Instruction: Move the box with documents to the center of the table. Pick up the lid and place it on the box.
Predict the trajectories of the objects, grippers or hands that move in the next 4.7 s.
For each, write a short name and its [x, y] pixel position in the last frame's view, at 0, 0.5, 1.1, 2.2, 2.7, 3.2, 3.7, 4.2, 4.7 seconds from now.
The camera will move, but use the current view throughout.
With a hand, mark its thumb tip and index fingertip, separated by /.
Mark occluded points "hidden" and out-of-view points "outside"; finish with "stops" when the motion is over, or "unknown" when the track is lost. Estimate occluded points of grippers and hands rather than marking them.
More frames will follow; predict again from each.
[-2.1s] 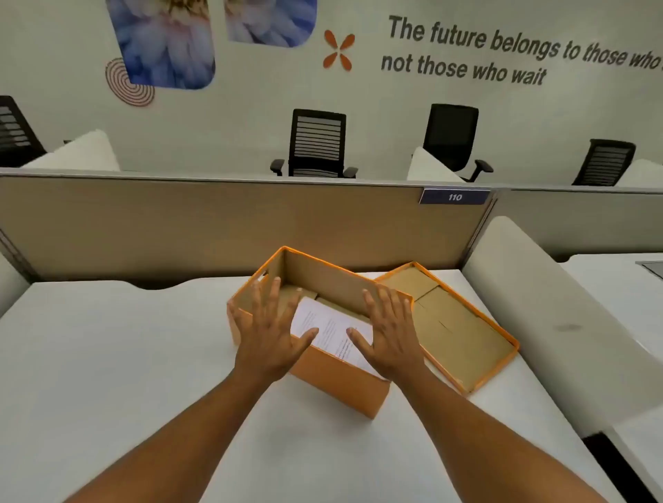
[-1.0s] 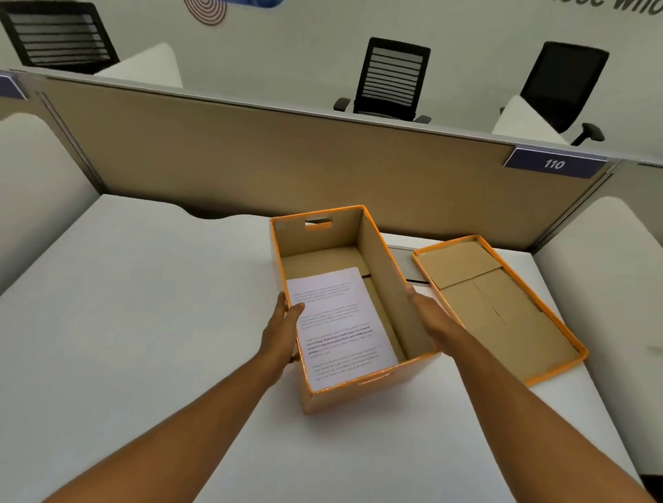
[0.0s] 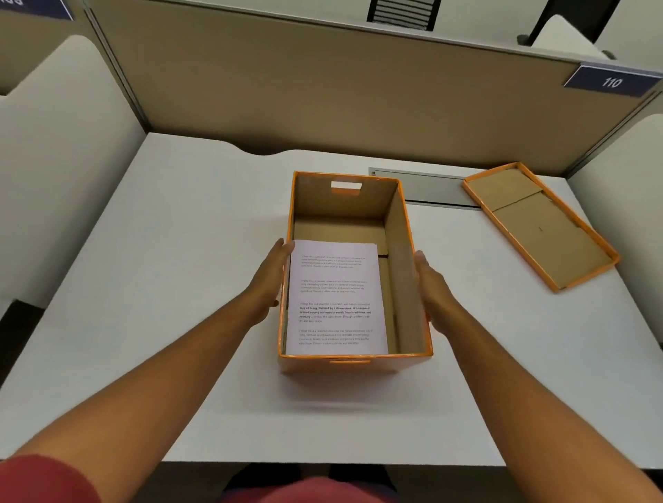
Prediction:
orange cardboard box with documents: [350, 272] [354, 292] [353, 294] [321, 296] stops
orange box lid: [540, 225] [540, 225] [540, 225] [540, 225] [540, 225] [528, 260] [510, 283] [511, 276] [476, 257]
left hand: [292, 242]/[296, 243] [292, 258]/[297, 255] [289, 262]/[290, 255] [474, 269]/[478, 253] [494, 296]/[490, 280] [507, 281]/[489, 253] [499, 296]/[479, 278] [505, 283]/[477, 267] [547, 254]/[522, 216]
right hand: [418, 250]/[402, 266] [419, 279]/[405, 296] [418, 282]/[403, 308] [503, 279]/[507, 272] [520, 298]/[528, 281] [543, 283]/[541, 274] [545, 306]/[560, 295] [582, 277]/[576, 281] [562, 251]/[530, 251]

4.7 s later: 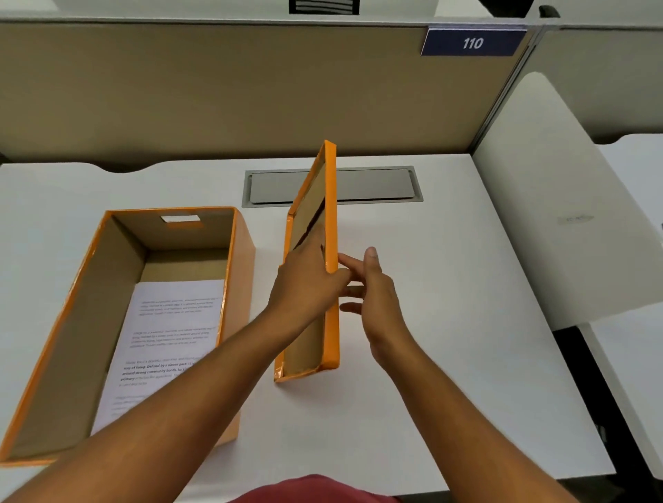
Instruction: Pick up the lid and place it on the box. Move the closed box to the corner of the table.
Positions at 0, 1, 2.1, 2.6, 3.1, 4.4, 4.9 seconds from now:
orange box lid: [311, 264] [254, 269] [194, 302] [202, 299] [198, 313] [180, 310] [191, 311]
left hand: [352, 259]/[328, 216] [162, 262]/[144, 207] [61, 309]/[58, 283] [72, 310]/[67, 279] [58, 350]/[64, 314] [16, 412]/[67, 344] [89, 332]/[81, 278]
right hand: [368, 253]/[336, 257] [290, 295]/[309, 292] [179, 319]/[221, 302] [184, 320]/[229, 305] [193, 340]/[237, 322] [143, 406]/[214, 339] [150, 345]/[218, 287]

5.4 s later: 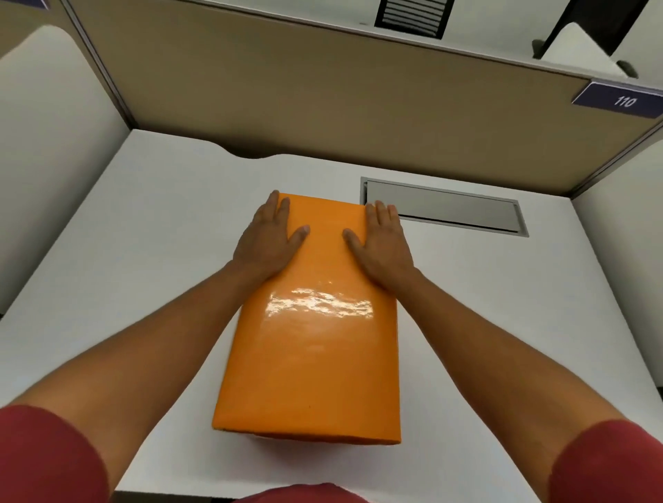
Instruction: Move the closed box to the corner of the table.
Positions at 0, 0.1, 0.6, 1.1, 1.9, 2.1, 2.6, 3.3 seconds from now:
orange cardboard box with documents: [309, 442] [309, 442] [309, 442] [312, 440] [129, 316] [113, 298] [104, 289] [104, 246]
orange box lid: [318, 306] [317, 308] [323, 309] [321, 308] [152, 204] [140, 198] [120, 191] [117, 156]
left hand: [306, 225]/[283, 196] [307, 226]/[282, 198] [279, 257]/[251, 239] [280, 283]/[279, 286] [96, 181]/[110, 196] [83, 171]/[99, 189] [86, 191]/[77, 166] [96, 159]/[86, 137]
right hand: [348, 228]/[373, 204] [348, 228]/[373, 205] [374, 269]/[395, 246] [378, 290]/[386, 277] [198, 201]/[209, 199] [181, 187]/[200, 191] [141, 203]/[172, 170] [122, 176]/[150, 150]

